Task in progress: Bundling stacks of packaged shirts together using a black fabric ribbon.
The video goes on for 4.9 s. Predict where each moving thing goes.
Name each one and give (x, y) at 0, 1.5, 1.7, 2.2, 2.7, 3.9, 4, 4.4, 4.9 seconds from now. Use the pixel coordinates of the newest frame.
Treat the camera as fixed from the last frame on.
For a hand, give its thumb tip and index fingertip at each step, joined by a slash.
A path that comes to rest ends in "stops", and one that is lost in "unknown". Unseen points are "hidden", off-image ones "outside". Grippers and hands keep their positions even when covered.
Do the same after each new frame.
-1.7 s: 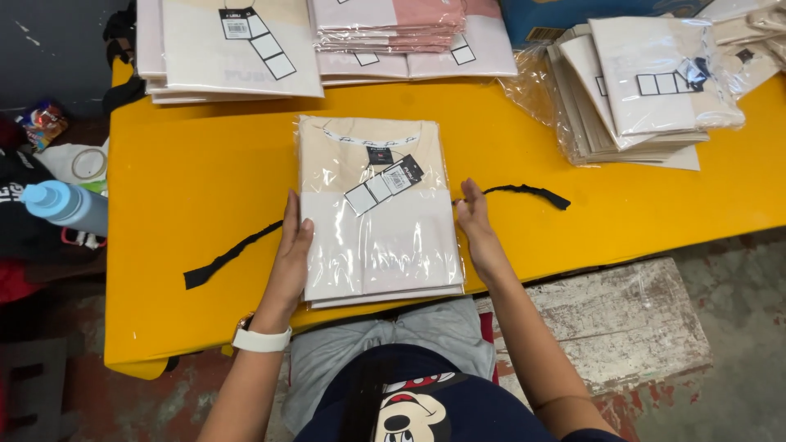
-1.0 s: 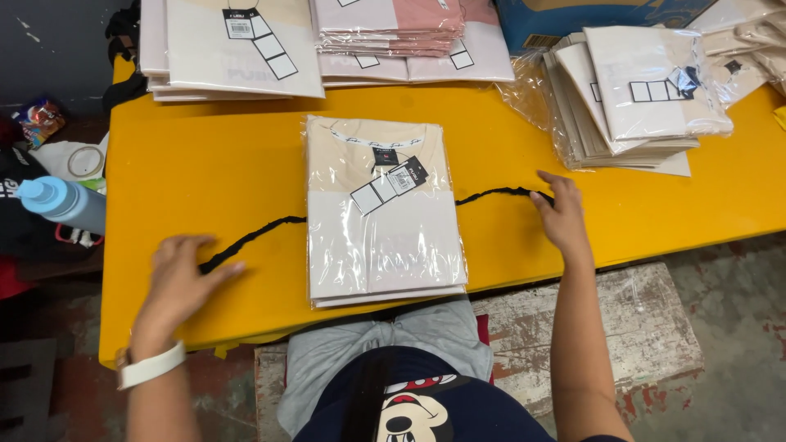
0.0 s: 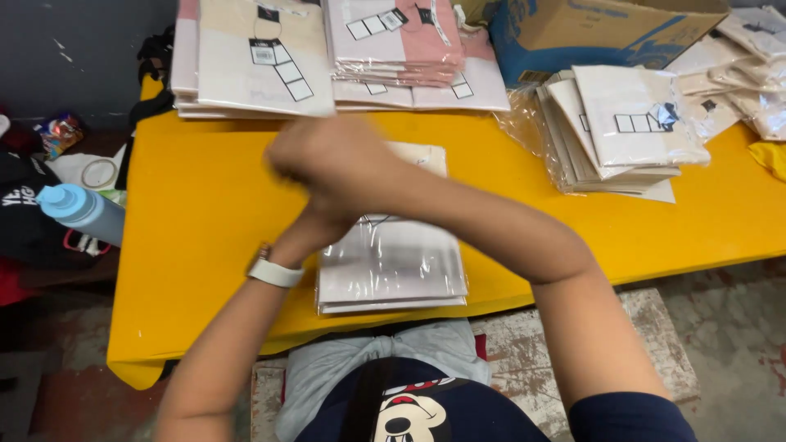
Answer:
stack of bagged cream and white shirts: (391, 233) (391, 233) (391, 233) (377, 226) (380, 222) (415, 240) (416, 241) (427, 252) (389, 230)
black fabric ribbon: (375, 220) (363, 207) (356, 205) (398, 219) (392, 201) (442, 234) (444, 239) (445, 254) (406, 234)
left hand: (368, 217)/(374, 186) (321, 207)/(326, 208) (297, 217)/(295, 232) (362, 187)/(364, 215) (369, 164)/(369, 196) (421, 214)/(414, 243) (437, 220)/(420, 248) (425, 242)/(404, 266) (396, 213)/(370, 243)
right hand: (313, 175)/(305, 177) (364, 189)/(361, 192) (415, 174)/(418, 177) (499, 201)/(506, 215) (420, 211)/(431, 209) (530, 190)/(500, 232) (511, 209)/(486, 243) (528, 264)/(525, 273) (490, 251)/(487, 261)

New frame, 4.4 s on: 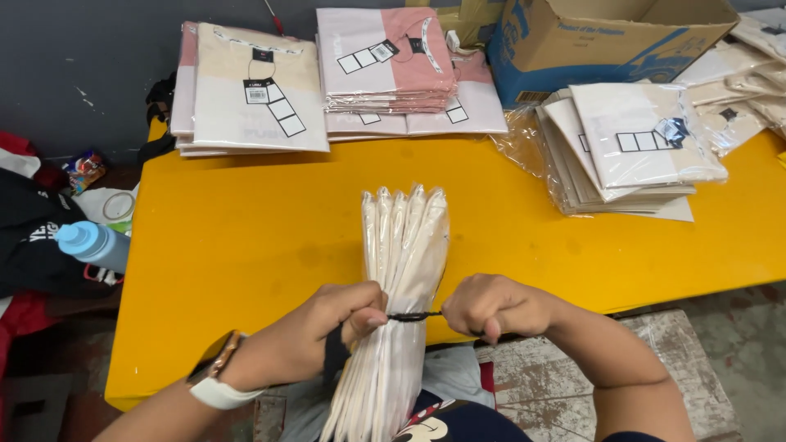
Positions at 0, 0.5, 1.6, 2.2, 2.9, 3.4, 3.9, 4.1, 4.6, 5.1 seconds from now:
stack of bagged cream and white shirts: (393, 309) (351, 286) (370, 287) (367, 305) (359, 270) (361, 249) (358, 255) (361, 250) (352, 254) (353, 257)
black fabric ribbon: (405, 317) (367, 292) (392, 278) (397, 282) (382, 232) (384, 205) (378, 218) (379, 220) (355, 234) (363, 225)
left hand: (375, 311)/(363, 329) (348, 278)/(324, 308) (399, 251)/(385, 279) (395, 262)/(381, 289) (373, 186)/(375, 217) (377, 163)/(379, 196) (375, 182)/(373, 215) (355, 182)/(373, 209) (319, 177)/(321, 213) (351, 147)/(348, 146)
right hand: (484, 335)/(493, 335) (445, 320)/(453, 320) (407, 171)/(378, 156) (443, 178)/(404, 151) (364, 339)/(387, 288) (357, 317)/(375, 270) (401, 210)/(399, 214) (417, 205)/(412, 226) (399, 204)/(406, 232) (384, 206)/(394, 232)

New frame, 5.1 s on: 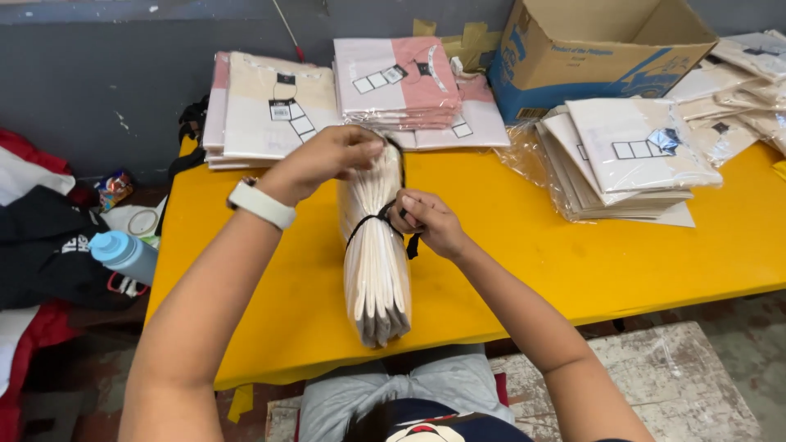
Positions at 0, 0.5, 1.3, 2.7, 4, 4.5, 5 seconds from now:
stack of bagged cream and white shirts: (375, 243) (372, 247) (384, 237) (352, 248) (320, 247) (318, 251) (311, 261)
black fabric ribbon: (383, 215) (392, 219) (385, 210) (387, 239) (332, 229) (327, 225) (317, 244)
left hand: (373, 144)/(370, 144) (375, 213)/(374, 210) (362, 209)/(363, 213) (378, 239)/(373, 230) (320, 238)/(315, 212) (326, 238)/(318, 227) (297, 254)/(294, 252)
right hand: (403, 197)/(412, 221) (402, 198)/(408, 224) (417, 186)/(421, 213) (400, 180)/(417, 180) (341, 229)/(335, 229) (333, 221)/(325, 226) (338, 229)/(339, 230)

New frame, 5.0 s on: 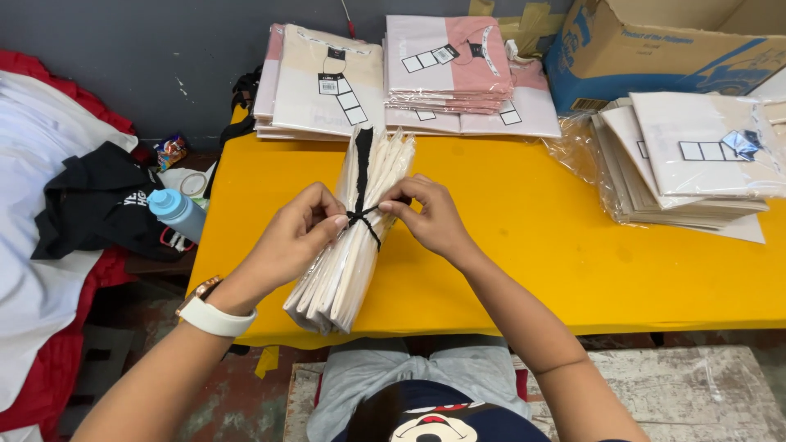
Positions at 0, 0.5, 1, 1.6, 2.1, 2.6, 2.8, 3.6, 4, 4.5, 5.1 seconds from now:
stack of bagged cream and white shirts: (351, 231) (313, 227) (353, 237) (347, 229) (346, 236) (357, 232) (358, 231) (355, 233) (370, 235) (372, 242) (444, 166)
black fabric ribbon: (359, 215) (295, 200) (352, 248) (343, 247) (328, 270) (328, 264) (321, 263) (323, 257) (353, 246) (375, 231) (427, 254)
left hand: (339, 221)/(337, 220) (270, 254)/(250, 235) (338, 235)/(337, 214) (347, 219)/(350, 186) (333, 182)/(311, 177) (358, 188)/(332, 167) (362, 187)/(340, 165) (372, 196)/(355, 167) (375, 199)/(359, 166) (322, 178)/(310, 181) (373, 248)/(319, 199)
right hand: (380, 202)/(381, 204) (368, 169)/(377, 140) (408, 231)/(397, 204) (377, 231)/(375, 205) (351, 260)/(354, 261) (357, 255)/(354, 258) (353, 259)/(353, 261) (359, 251)/(361, 249) (388, 216)/(394, 217) (429, 173)/(435, 178) (477, 211)/(482, 185)

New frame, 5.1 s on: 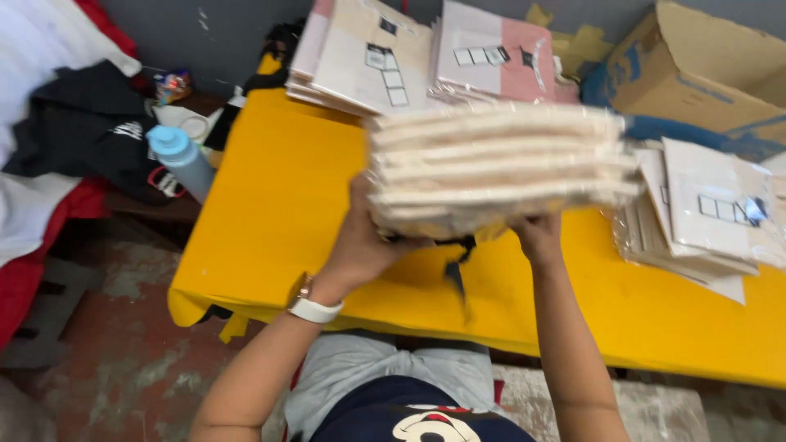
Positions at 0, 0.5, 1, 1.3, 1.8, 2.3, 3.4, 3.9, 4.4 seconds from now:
stack of bagged cream and white shirts: (497, 172) (340, 223) outside outside outside outside outside outside outside
black fabric ribbon: (459, 255) (343, 254) outside outside outside outside outside outside hidden
left hand: (430, 241)/(381, 178) (302, 265)/(283, 222) outside outside outside/(5, 118) (48, 122)/(65, 129) outside outside outside
right hand: (501, 221)/(511, 198) (439, 199)/(411, 167) (338, 246)/(338, 212) (342, 247)/(341, 212) (339, 244)/(339, 210) (333, 242)/(333, 209) (344, 247)/(348, 209) (340, 231)/(341, 207) (362, 241)/(357, 222)

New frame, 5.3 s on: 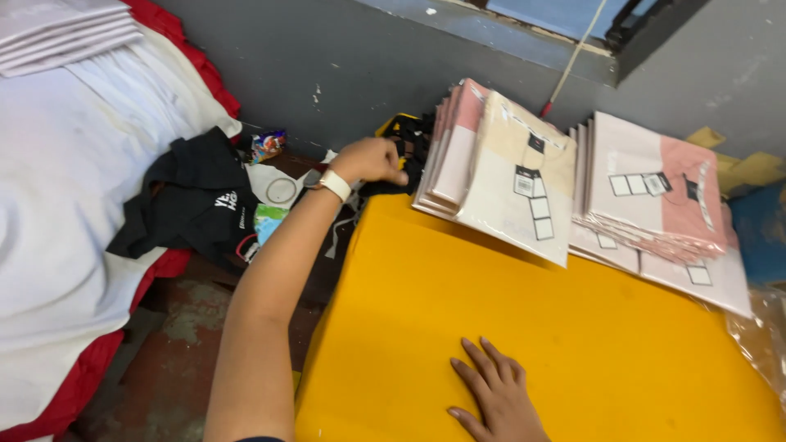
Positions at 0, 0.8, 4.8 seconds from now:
second black fabric ribbon: (399, 182) outside outside
left hand: (399, 181)/(389, 166) outside (775, 314)/(762, 287)
right hand: (449, 410)/(454, 361) (511, 309)/(576, 249) outside

